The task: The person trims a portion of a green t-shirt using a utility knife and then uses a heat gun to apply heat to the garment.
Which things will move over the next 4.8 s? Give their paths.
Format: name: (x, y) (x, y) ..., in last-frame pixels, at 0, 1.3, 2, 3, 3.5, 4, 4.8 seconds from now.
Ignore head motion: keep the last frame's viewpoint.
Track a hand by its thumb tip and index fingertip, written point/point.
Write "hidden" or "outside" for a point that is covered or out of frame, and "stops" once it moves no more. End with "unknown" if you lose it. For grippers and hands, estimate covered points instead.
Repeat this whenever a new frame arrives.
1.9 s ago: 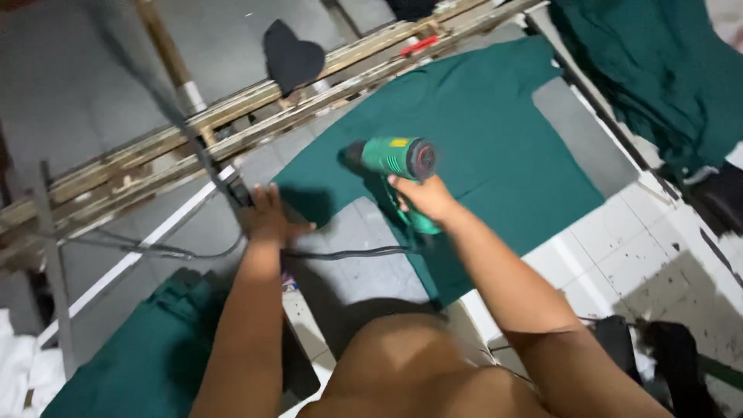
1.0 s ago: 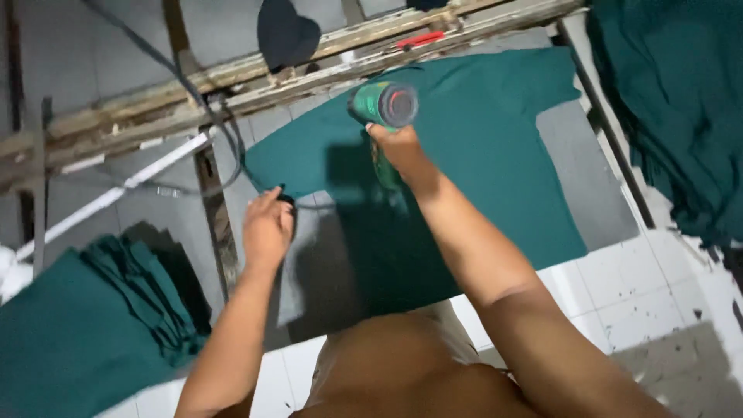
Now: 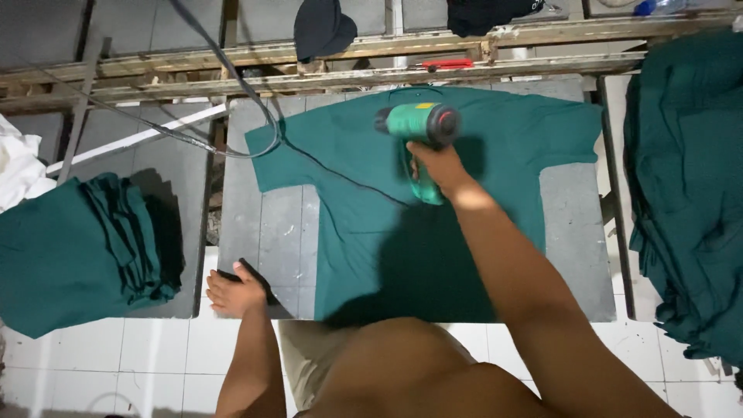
green heat gun: (418, 131) (488, 95) (460, 124) (456, 122) (458, 122) (483, 107) (469, 127)
left hand: (235, 263)/(210, 273) (235, 256)/(216, 270) (233, 259)/(214, 273) (223, 274)/(203, 282) unknown
right hand: (407, 145)/(409, 156) (472, 112)/(473, 116) (445, 139)/(448, 143) (433, 137)/(448, 127) (449, 137)/(454, 143) (468, 117)/(475, 132) (457, 135)/(462, 150)

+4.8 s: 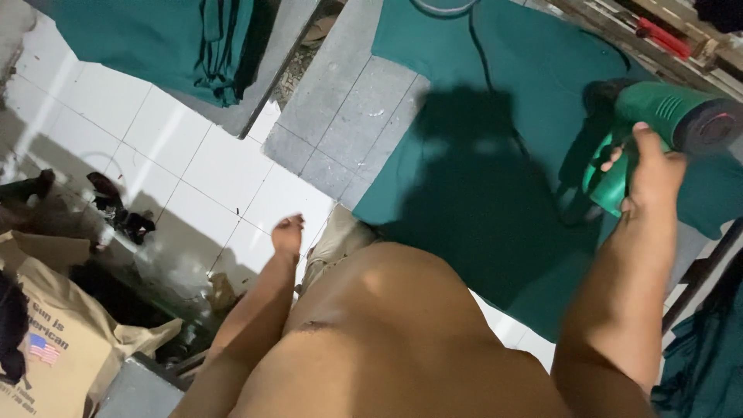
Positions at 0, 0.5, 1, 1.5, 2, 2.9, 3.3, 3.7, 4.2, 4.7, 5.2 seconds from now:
green heat gun: (659, 123) (639, 120) (533, 102) (484, 109) (449, 94) (464, 87) (477, 129) (486, 150) (476, 150) (477, 133) (502, 126)
left hand: (295, 215)/(302, 216) (262, 164)/(277, 169) (268, 157)/(266, 169) (294, 175)/(303, 137) (295, 180)/(302, 148) (234, 183)/(236, 182) (228, 210)/(228, 207) (234, 193)/(231, 189) (233, 200)/(236, 199) (225, 204)/(234, 195) (231, 196)/(254, 196)
right hand: (636, 124)/(626, 144) (615, 117)/(610, 131) (515, 102)/(507, 120) (462, 112)/(465, 129) (428, 99)/(428, 113) (440, 93)/(449, 92) (452, 130)/(460, 133) (459, 150)/(467, 154) (452, 152)/(450, 157) (458, 137)/(451, 148) (480, 129)/(478, 133)

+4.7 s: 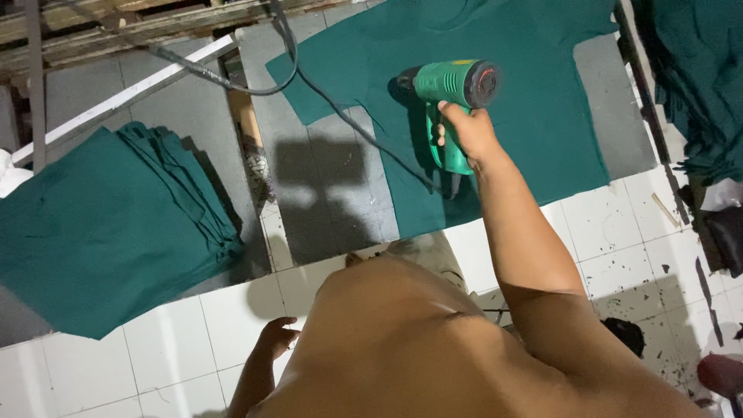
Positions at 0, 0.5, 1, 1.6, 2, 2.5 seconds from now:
green heat gun: (450, 92) (454, 76) (476, 55) (457, 36) (437, 23) (449, 47)
left hand: (298, 334)/(296, 322) (293, 326)/(307, 309) (308, 321)/(311, 305) (314, 312)/(315, 301) (312, 318)/(319, 311) (311, 327)/(309, 318)
right hand: (441, 106)/(442, 118) (442, 91)/(441, 96) (456, 70)/(459, 77) (439, 53)/(444, 60) (423, 38)/(426, 46) (438, 62)/(440, 77)

